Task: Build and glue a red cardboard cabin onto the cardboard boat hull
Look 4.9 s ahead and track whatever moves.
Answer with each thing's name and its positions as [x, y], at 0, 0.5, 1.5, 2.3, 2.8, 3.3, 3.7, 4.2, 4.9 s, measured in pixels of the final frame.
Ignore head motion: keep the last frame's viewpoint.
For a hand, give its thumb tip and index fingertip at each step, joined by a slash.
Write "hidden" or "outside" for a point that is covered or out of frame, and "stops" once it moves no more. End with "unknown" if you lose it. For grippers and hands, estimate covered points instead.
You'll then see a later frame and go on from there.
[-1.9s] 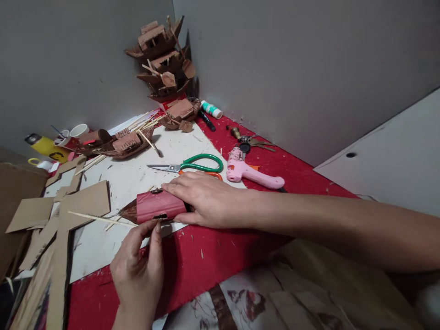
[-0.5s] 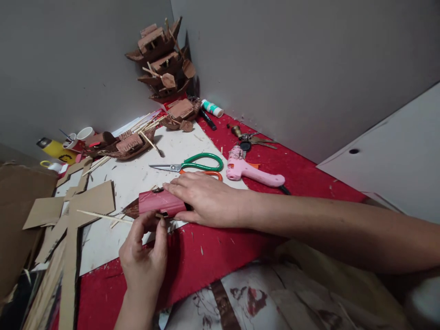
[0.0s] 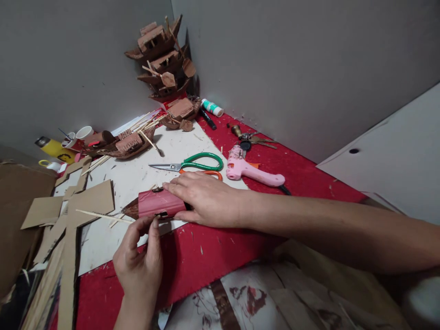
tiny wooden stick piece: [159, 216] [161, 216] hidden [162, 215] [157, 219] [167, 235] [169, 239] [169, 239] [159, 222]
left hand: [156, 224]/[154, 220] [158, 226]/[159, 220] [161, 223]/[164, 218] [160, 223]/[158, 219] [154, 225]/[146, 213] [164, 235]/[157, 231] [165, 240]/[162, 235] [165, 241]/[166, 240] [160, 226]/[140, 194]
right hand: [175, 215]/[165, 189] [176, 214]/[165, 189] [178, 216]/[164, 188] [177, 215]/[164, 188] [177, 218]/[162, 188] [168, 246]/[172, 241] [170, 243]/[172, 245] [170, 241]/[171, 246] [161, 220]/[168, 221]

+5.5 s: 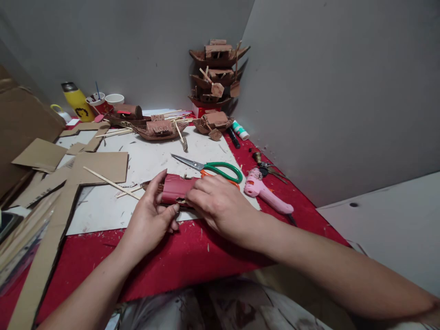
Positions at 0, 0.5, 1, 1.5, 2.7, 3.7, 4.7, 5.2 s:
pink hot glue gun: [265, 192] [265, 192] [265, 192] [265, 192] [265, 192] [279, 218] [222, 225] [224, 225]
tiny wooden stick piece: [181, 204] [181, 203] [181, 203] [181, 203] [199, 231] [173, 213] [172, 203] [173, 203]
left hand: [184, 204]/[167, 172] [184, 204]/[167, 172] [184, 202]/[167, 172] [185, 204]/[166, 172] [198, 236]/[194, 236] [173, 217]/[169, 216] [168, 207]/[171, 207] [169, 208]/[172, 207]
right hand: [189, 200]/[189, 207] [183, 204]/[188, 208] [184, 204]/[186, 204] [195, 202]/[191, 198] [256, 202]/[248, 183] [268, 231]/[254, 218] [211, 235]/[225, 237] [213, 236]/[225, 239]

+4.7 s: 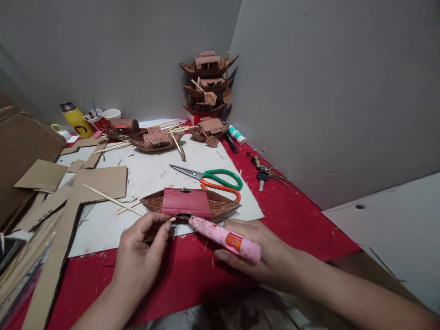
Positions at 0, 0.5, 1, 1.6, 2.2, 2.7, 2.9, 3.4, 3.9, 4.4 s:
pink hot glue gun: [225, 238] [227, 239] [230, 239] [269, 226] [274, 208] [277, 196] [278, 192] [272, 198] [273, 205] [273, 205]
tiny wooden stick piece: [173, 219] [173, 219] [176, 219] [181, 216] hidden hidden hidden [184, 213] hidden hidden
left hand: [168, 224]/[172, 223] [169, 225]/[172, 224] [172, 225]/[174, 222] [178, 224]/[184, 218] [181, 217]/[190, 212] [185, 218]/[189, 208] [182, 220]/[185, 209] [180, 221]/[186, 214] [181, 218]/[187, 214] [182, 214]/[184, 217]
right hand: [214, 251]/[229, 252] [216, 252]/[229, 254] [220, 251]/[231, 255] [255, 236]/[241, 229] unknown

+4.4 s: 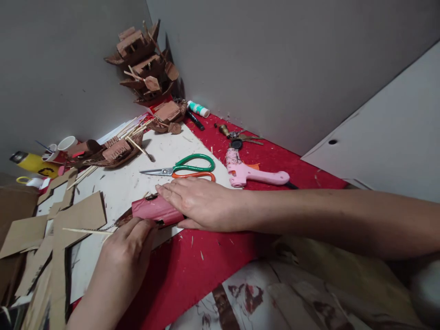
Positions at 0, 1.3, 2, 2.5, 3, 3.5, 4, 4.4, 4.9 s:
small corrugated cardboard square: hidden hidden hidden hidden hidden [100, 247] [135, 255] [133, 249] [143, 241]
left hand: [153, 229]/[158, 230] [95, 244]/[96, 239] [19, 250]/[18, 247] [45, 227]/[42, 228] [38, 213]/[35, 212] [96, 265]/[100, 257] [121, 248]/[136, 232] [124, 239]/[137, 236] [140, 265]/[147, 254]
right hand: [177, 224]/[157, 191] [179, 224]/[156, 193] outside [167, 308]/[179, 307] [164, 291]/[173, 297] [135, 277]/[135, 251] [158, 247]/[130, 263] [151, 255]/[132, 241] [146, 242]/[159, 237]

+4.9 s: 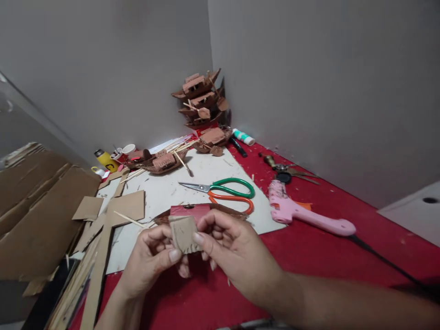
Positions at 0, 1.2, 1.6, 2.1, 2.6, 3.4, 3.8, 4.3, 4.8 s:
small corrugated cardboard square: [185, 235] [176, 255] [185, 247] [188, 249] [189, 250] [191, 256] [192, 256] [193, 250] [196, 253]
left hand: [180, 254]/[184, 248] [170, 271]/[183, 234] [190, 269]/[186, 234] [191, 272]/[187, 234] [196, 274]/[190, 237] [196, 278]/[191, 241] [197, 267]/[195, 240] [198, 262]/[197, 238] [192, 250]/[197, 242]
right hand: [190, 235]/[199, 236] [175, 255]/[195, 257] [181, 259]/[197, 260] [189, 265]/[198, 267] [189, 262]/[198, 266] [199, 269]/[200, 273] [200, 264]/[202, 268] [200, 257]/[206, 266] [198, 247]/[213, 265]

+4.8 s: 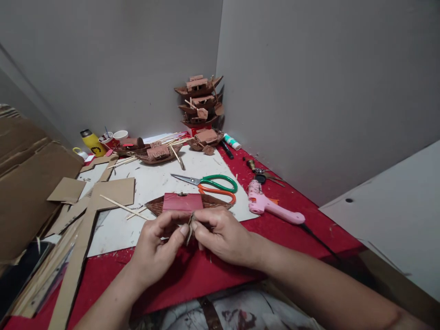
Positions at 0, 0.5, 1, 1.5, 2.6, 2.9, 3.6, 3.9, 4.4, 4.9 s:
green and orange scissors: [207, 184] [207, 184] [207, 184] [207, 184] [207, 184] [207, 184] [201, 184] [201, 182] [218, 169] [239, 236]
small corrugated cardboard square: [190, 229] [189, 224] [191, 225] [192, 225] [188, 218] [173, 248] [152, 249] [148, 254] [137, 251] outside
left hand: [187, 227]/[192, 221] [180, 231]/[188, 230] [180, 233]/[187, 235] [178, 233]/[185, 229] unknown
right hand: [193, 224]/[205, 238] [189, 226]/[198, 242] [189, 227]/[198, 244] [186, 229]/[192, 240] [191, 221]/[183, 222] [178, 257]/[185, 256] [209, 188]/[210, 183] [207, 188]/[209, 181] [211, 190]/[224, 189] unknown

